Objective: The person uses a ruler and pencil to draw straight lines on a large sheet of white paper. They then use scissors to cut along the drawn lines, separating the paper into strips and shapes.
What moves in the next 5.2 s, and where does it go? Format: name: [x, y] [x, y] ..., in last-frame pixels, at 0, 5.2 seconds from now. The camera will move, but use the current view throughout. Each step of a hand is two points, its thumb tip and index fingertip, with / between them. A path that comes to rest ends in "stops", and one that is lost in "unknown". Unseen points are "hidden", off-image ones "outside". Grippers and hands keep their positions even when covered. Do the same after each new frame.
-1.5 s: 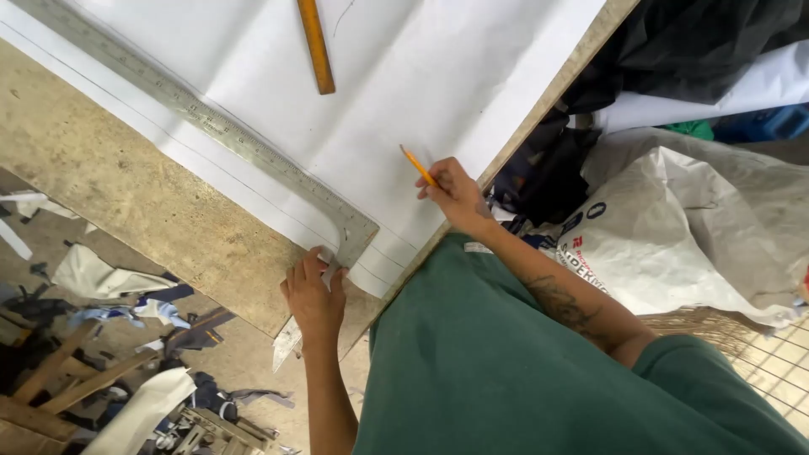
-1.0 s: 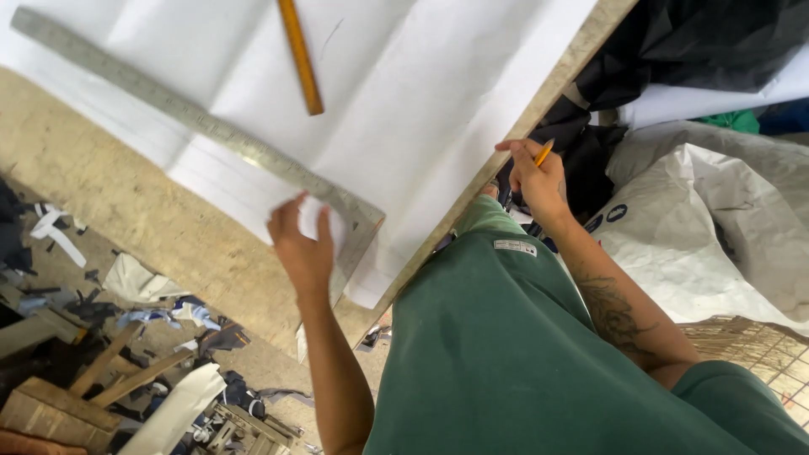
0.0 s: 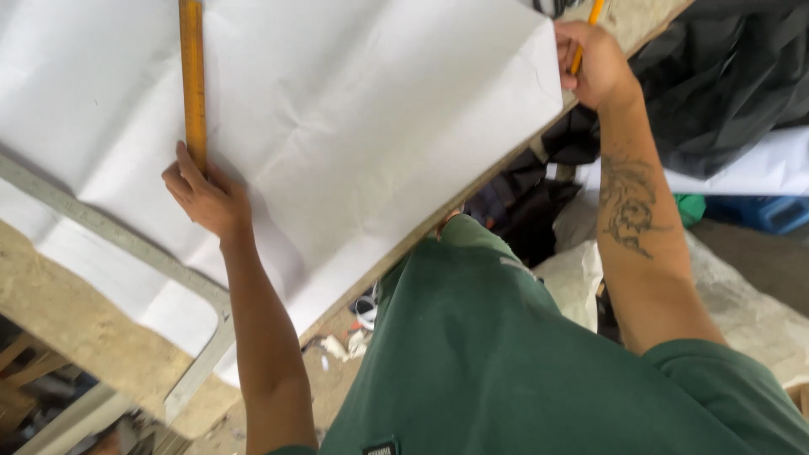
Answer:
orange pencil: [587, 34] [666, 44]
large white paper sheet: [291, 139] [493, 152]
right hand: [553, 31]/[549, 54] [656, 62]/[668, 54]

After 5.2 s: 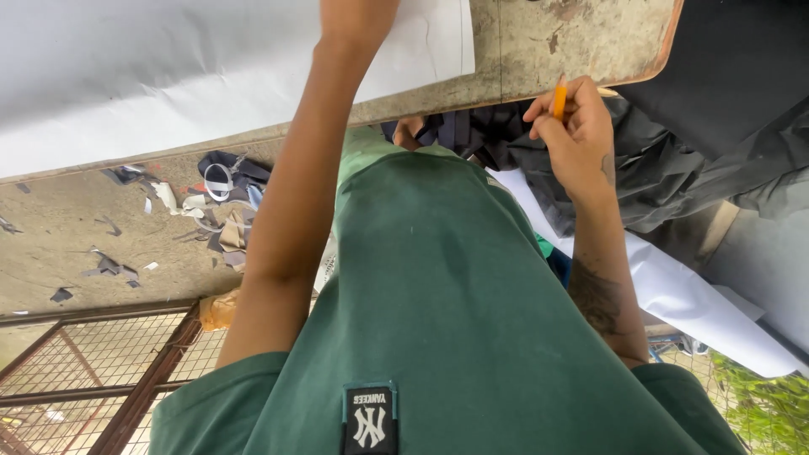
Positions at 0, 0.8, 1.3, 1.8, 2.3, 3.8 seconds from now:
orange pencil: [559, 104] [485, 62] [483, 66] [527, 51] [516, 72] [446, 102]
right hand: [542, 115]/[552, 115] [461, 74]/[485, 76] [450, 87]/[487, 84] [526, 62]/[518, 44] [523, 78]/[513, 53] [473, 109]/[445, 96]

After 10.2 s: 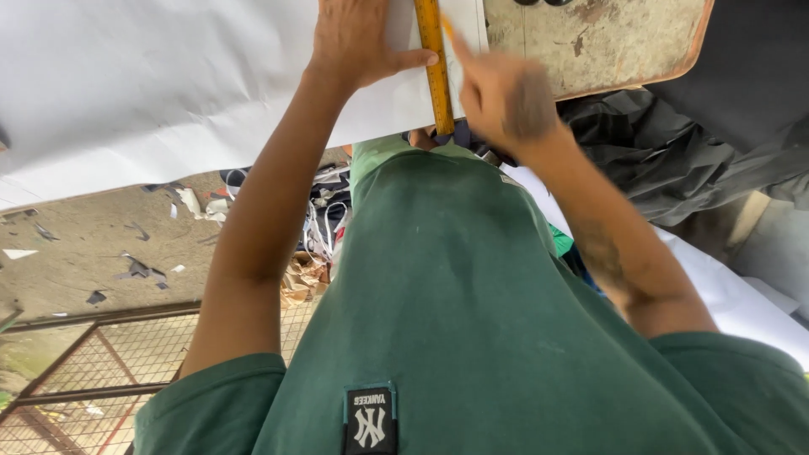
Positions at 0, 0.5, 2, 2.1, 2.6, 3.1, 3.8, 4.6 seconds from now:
orange pencil: [450, 32] [476, 79] [137, 64] stops
orange wooden ruler: [395, 37] [352, 40] [352, 72] stops
black tailor scissors: [541, 3] [541, 3] [569, 45] [564, 61] [500, 194] [473, 196] [479, 209] [465, 163]
right hand: [479, 73]/[447, 33] [486, 100]/[476, 101] [602, 69]/[585, 59] [569, 100]/[554, 72] [490, 238]/[492, 236] [468, 255]/[471, 236] [473, 261]/[474, 255] [452, 218]/[464, 212]

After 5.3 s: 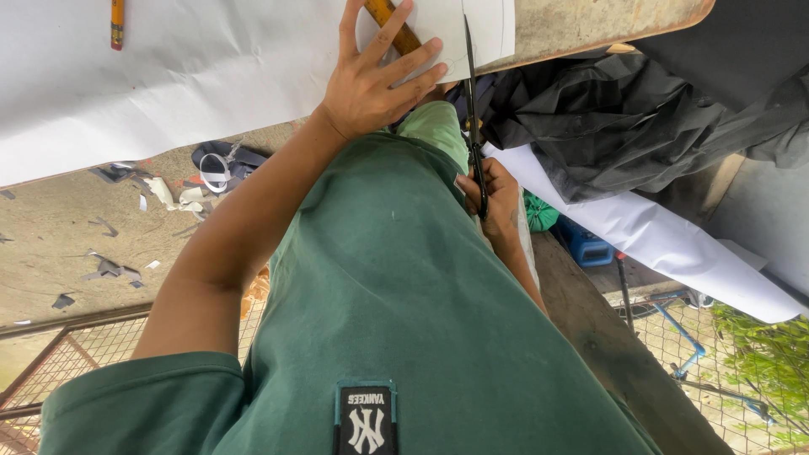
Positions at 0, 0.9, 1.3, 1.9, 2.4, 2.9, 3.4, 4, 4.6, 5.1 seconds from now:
black tailor scissors: [474, 120] [478, 80] [477, 63] [470, 34] [459, 15] [453, 16] [453, 7] outside outside outside
left hand: [448, 74]/[446, 67] [450, 76]/[449, 71] [445, 80]/[447, 70] [442, 77]/[443, 67] [429, 92]/[437, 86] [418, 79]/[411, 83] stops
right hand: [457, 176]/[470, 181] [462, 139]/[475, 146] [457, 127]/[476, 137] [448, 99]/[469, 110] [448, 88]/[454, 86] [444, 93]/[446, 90] [445, 83]/[449, 81] [444, 55]/[451, 57] [440, 20]/[454, 32] [444, 5]/[458, 22]

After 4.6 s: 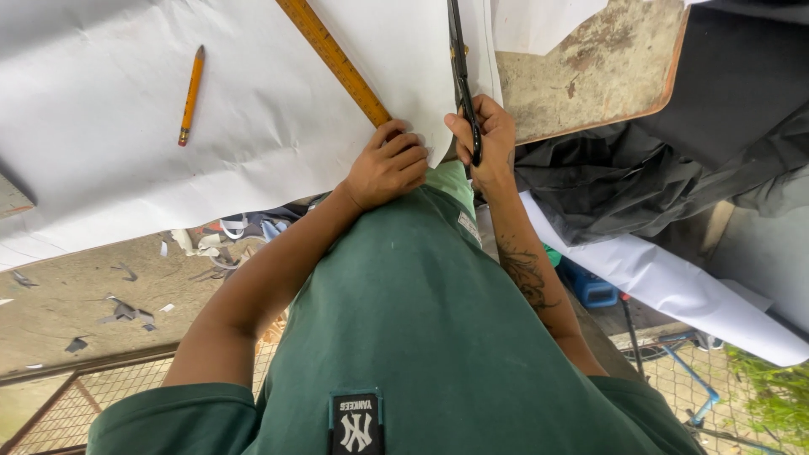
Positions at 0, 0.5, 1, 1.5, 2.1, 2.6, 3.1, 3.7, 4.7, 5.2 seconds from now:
black tailor scissors: [459, 57] [459, 44] [466, 28] outside outside outside outside outside [188, 129] [352, 208]
white paper strip: [479, 53] [479, 53] [479, 53] outside outside outside outside outside [209, 342] [77, 416]
left hand: [428, 157]/[423, 164] [429, 158]/[423, 163] [428, 156]/[422, 161] outside outside outside outside outside [236, 267]/[211, 270] [186, 283]/[40, 347]
right hand: [447, 113]/[459, 121] [450, 103]/[462, 114] [459, 95]/[474, 110] outside outside outside outside outside [272, 200]/[278, 174] [430, 268]/[413, 226]

